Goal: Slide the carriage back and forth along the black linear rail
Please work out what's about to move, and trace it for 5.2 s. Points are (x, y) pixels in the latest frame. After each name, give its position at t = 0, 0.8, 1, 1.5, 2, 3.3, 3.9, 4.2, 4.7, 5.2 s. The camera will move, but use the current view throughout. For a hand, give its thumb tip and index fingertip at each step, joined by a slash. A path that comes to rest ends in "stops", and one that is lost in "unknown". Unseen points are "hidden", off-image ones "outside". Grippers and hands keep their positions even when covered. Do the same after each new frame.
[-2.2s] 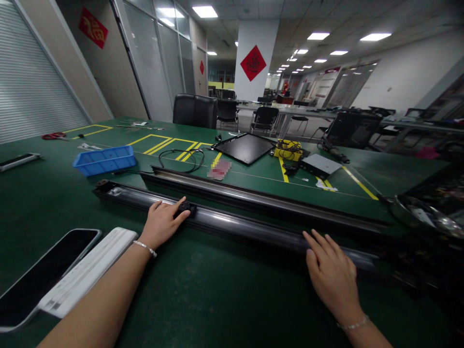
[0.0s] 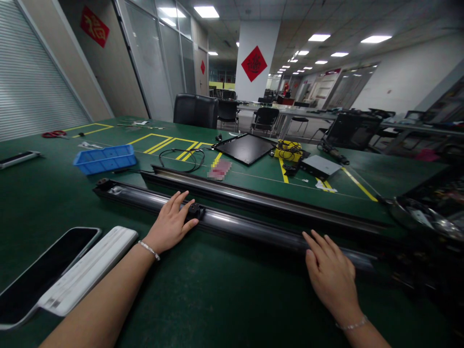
small black and silver rail carriage: (195, 212) (195, 212) (196, 212) (196, 213) (197, 213) (206, 215) (207, 215) stops
left hand: (196, 220)/(194, 202) (197, 220)/(191, 212) (196, 219)/(191, 214) (193, 214)/(192, 214) (194, 217)/(192, 215) (200, 234)/(201, 215) (199, 236)/(202, 215) (200, 237)/(202, 216) stops

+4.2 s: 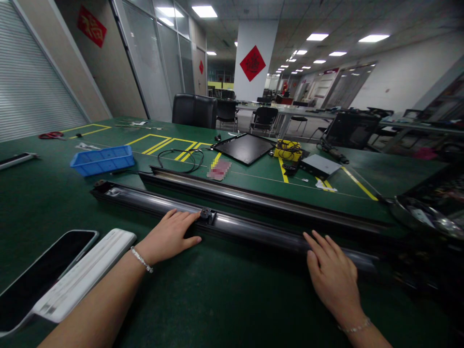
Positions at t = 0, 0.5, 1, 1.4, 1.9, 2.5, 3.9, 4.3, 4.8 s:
small black and silver rail carriage: (207, 217) (208, 216) (209, 216) (211, 217) (212, 218) (213, 218) stops

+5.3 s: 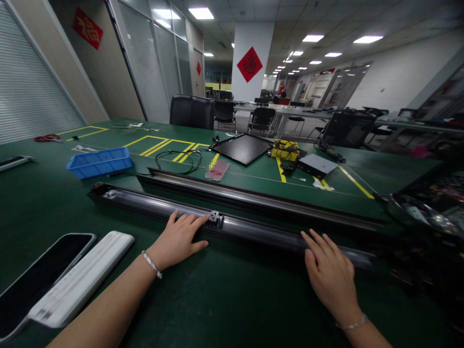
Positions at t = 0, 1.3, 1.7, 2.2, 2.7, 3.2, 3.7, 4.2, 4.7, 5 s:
left hand: (205, 241)/(209, 217) (208, 238)/(210, 217) (208, 238)/(211, 218) (209, 238)/(212, 217) (209, 238)/(213, 217) (210, 239)/(214, 217) (210, 240)/(216, 217) (209, 241)/(214, 220) (211, 245)/(218, 225) (212, 247)/(218, 225)

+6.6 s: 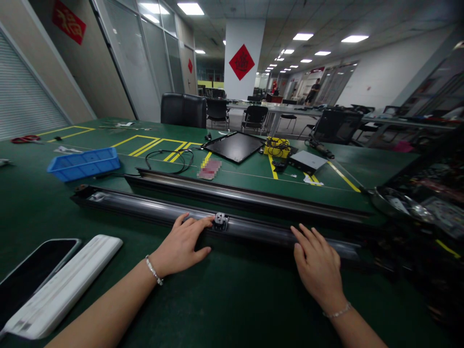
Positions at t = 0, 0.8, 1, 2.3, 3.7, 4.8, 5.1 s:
small black and silver rail carriage: (220, 221) (223, 222) (223, 222) (225, 223) (235, 225) stops
right hand: (299, 244)/(292, 228) (298, 245)/(295, 227) (284, 255)/(279, 232) (243, 245)/(230, 229) (249, 244)/(239, 232) stops

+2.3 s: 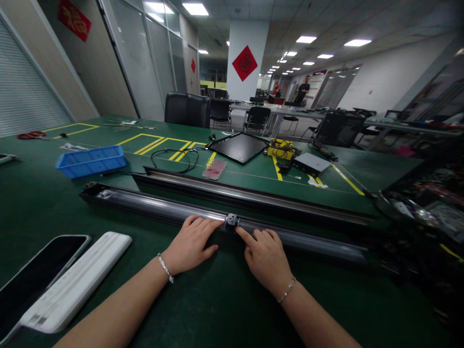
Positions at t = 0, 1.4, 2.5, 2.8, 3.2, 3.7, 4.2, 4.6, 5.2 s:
small black and silver rail carriage: (232, 222) (243, 225) (243, 224) (244, 224) (245, 224) (246, 224) (246, 225) (247, 225) (251, 226)
right hand: (251, 245)/(237, 229) (257, 244)/(246, 232) (256, 245)/(247, 235) (256, 245)/(248, 235) (257, 245)/(248, 234) (257, 245)/(249, 235) (257, 244)/(250, 236) (261, 247)/(251, 236) (261, 245)/(255, 239)

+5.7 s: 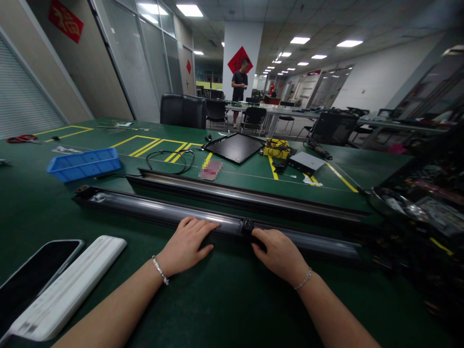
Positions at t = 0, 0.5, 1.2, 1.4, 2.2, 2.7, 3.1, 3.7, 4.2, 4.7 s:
small black and silver rail carriage: (247, 226) (249, 227) (251, 227) (252, 227) (252, 227) (251, 227) (251, 227) (258, 229) stops
right hand: (257, 244)/(253, 240) (257, 242)/(255, 242) (263, 241)/(258, 243) (264, 240)/(259, 243) (265, 247)/(256, 237) (268, 249)/(256, 233) (268, 250)/(256, 235) (268, 248)/(262, 238) stops

